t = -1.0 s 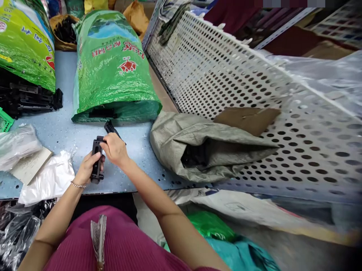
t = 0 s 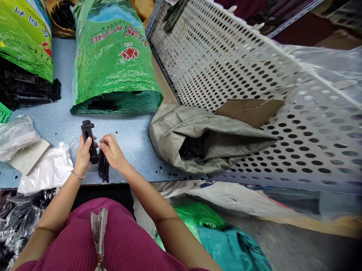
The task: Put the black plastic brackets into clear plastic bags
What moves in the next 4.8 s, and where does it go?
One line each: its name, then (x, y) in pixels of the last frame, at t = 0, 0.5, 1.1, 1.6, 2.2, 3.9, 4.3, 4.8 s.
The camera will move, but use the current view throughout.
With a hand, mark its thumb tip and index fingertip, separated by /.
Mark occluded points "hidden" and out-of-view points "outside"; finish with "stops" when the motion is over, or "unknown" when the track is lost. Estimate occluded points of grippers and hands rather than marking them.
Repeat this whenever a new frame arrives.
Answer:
nested black plastic brackets: (89, 141) (92, 146) (101, 166) stops
nested black plastic brackets: hidden hidden (97, 108) (76, 138) (82, 143) (95, 167) stops
nested black plastic brackets: hidden hidden hidden hidden hidden (89, 136) (87, 142) (82, 163)
left hand: (90, 138)/(92, 133) (91, 136)/(93, 139) (94, 152)/(92, 143) (77, 134)/(80, 130) (80, 136)/(85, 140) (91, 133)/(91, 130) (91, 139)/(90, 140) (81, 157)/(78, 149)
right hand: (101, 143)/(100, 142) (91, 164)/(95, 162) (105, 109)/(105, 108) (91, 134)/(91, 138) (88, 160)/(93, 163) (100, 147)/(95, 140) (95, 133)/(95, 142) (94, 120)/(89, 118)

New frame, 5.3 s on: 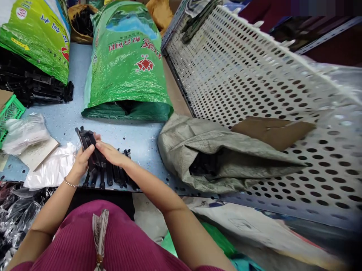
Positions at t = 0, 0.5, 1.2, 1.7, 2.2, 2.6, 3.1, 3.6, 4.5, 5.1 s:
nested black plastic brackets: (130, 170) (130, 170) (130, 155) (129, 164) stops
nested black plastic brackets: (119, 174) (119, 174) (118, 162) (114, 169) stops
nested black plastic brackets: (91, 177) (91, 177) (91, 177) (91, 177) (91, 177) (91, 177) (91, 177) (91, 177) (88, 165) (74, 159)
nested black plastic brackets: (90, 147) (90, 148) (89, 162) (92, 168) (83, 163) (81, 159) (66, 164) (69, 181) hidden hidden
clear plastic bag: hidden hidden hidden hidden hidden hidden (57, 174) (53, 175) (8, 218) hidden
left hand: (91, 145)/(94, 138) (95, 146)/(93, 145) (83, 153)/(92, 160) (70, 173)/(70, 169) (61, 172)/(61, 170) (65, 170)/(61, 169) (50, 174)/(52, 175) (53, 184)/(60, 166) (13, 217)/(10, 221) (61, 171)/(60, 173)
right hand: (98, 139)/(91, 145) (97, 139)/(100, 151) (118, 164)/(117, 155) (92, 181)/(92, 173) (84, 175)/(84, 170) (83, 169)/(79, 166) (69, 170)/(69, 169) (77, 174)/(67, 190) (100, 168)/(99, 159) (80, 164)/(79, 165)

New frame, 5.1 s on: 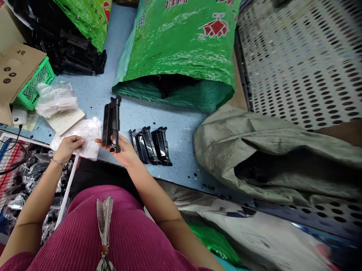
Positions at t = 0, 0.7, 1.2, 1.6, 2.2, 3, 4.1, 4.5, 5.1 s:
nested black plastic brackets: (148, 145) (148, 145) (148, 145) (148, 145) (148, 145) (148, 145) (148, 142) (124, 144) (122, 133)
nested black plastic brackets: (137, 148) (137, 148) (137, 148) (137, 148) (137, 147) (108, 123) hidden hidden hidden
nested black plastic brackets: (111, 124) (92, 130) (109, 133) (94, 146) hidden hidden hidden hidden hidden
clear plastic bag: hidden hidden hidden hidden hidden (83, 140) (25, 173) hidden hidden
left hand: (85, 141)/(82, 143) (88, 144)/(82, 140) (78, 138)/(83, 131) (88, 160)/(100, 146) unknown
right hand: (110, 135)/(107, 137) (94, 140)/(94, 139) (106, 144)/(107, 144) (95, 152)/(96, 156) (142, 156)/(142, 145) (105, 137)/(103, 137) (147, 139)/(144, 131) (126, 153)/(117, 151) (119, 140)/(115, 143)

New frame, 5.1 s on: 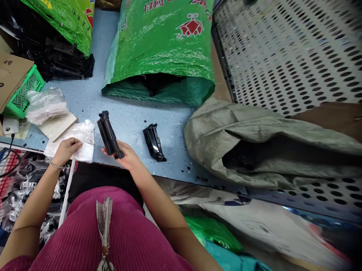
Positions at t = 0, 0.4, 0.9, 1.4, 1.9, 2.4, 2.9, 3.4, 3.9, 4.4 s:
nested black plastic brackets: (154, 143) (154, 143) (154, 143) (154, 143) (154, 143) (135, 139) (123, 133) (101, 125) (93, 131) (89, 156)
nested black plastic brackets: (110, 135) (94, 131) (95, 133) (91, 154) (39, 185) hidden hidden hidden hidden hidden
clear plastic bag: (78, 142) (76, 145) (78, 145) (78, 143) (36, 177) (30, 169) hidden hidden hidden hidden
left hand: (82, 144)/(79, 146) (83, 146)/(81, 143) (74, 142)/(79, 143) (74, 153)/(83, 139) (48, 186)/(48, 184) (44, 161)/(43, 161) (83, 141)/(83, 144) (84, 143)/(83, 147) (72, 144)/(77, 146) (70, 143)/(77, 133)
right hand: (111, 142)/(108, 145) (95, 137)/(94, 140) (98, 138)/(96, 141) (92, 157)/(89, 160) (130, 142)/(129, 137) (140, 146)/(138, 143) (124, 141)/(122, 142) (101, 137)/(99, 138) (91, 140)/(92, 141) (95, 160)/(90, 169)

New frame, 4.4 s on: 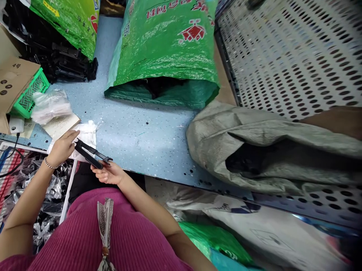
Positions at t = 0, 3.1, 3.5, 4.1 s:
green woven sack: (165, 45) hidden (187, 10) (183, 45)

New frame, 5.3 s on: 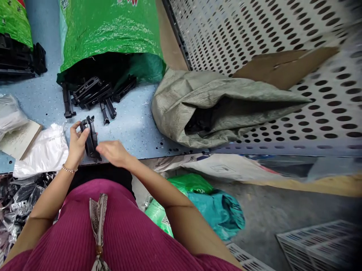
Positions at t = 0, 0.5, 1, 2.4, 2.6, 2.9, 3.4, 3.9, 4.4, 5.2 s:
nested black plastic brackets: (90, 138) (89, 150) stops
nested black plastic brackets: (107, 109) (117, 114) (96, 144) (82, 149) (81, 150) (73, 140) (84, 145) (94, 149) (104, 153) hidden
nested black plastic brackets: (93, 94) (93, 94) (93, 94) (93, 94) (93, 94) (87, 113) (84, 131) (79, 134) (90, 145) hidden
nested black plastic brackets: (124, 88) (124, 88) (124, 88) (124, 88) (124, 88) (124, 88) (124, 88) (124, 88) (122, 92) (78, 130)
left hand: (90, 129)/(83, 124) (103, 126)/(102, 119) (103, 136)/(100, 128) (88, 143)/(87, 128) (87, 141)/(90, 131) (76, 135)/(75, 126) (85, 127)/(83, 116) (75, 118)/(76, 114) (90, 134)/(86, 127) (80, 116)/(86, 117)
right hand: (95, 146)/(98, 150) (119, 120)/(119, 130) (109, 118)/(107, 132) (89, 125)/(94, 140) (86, 136)/(93, 135) (91, 114)/(91, 118) (93, 124)/(94, 126) (86, 146)/(92, 150) (119, 97)/(115, 96) (82, 153)/(89, 150)

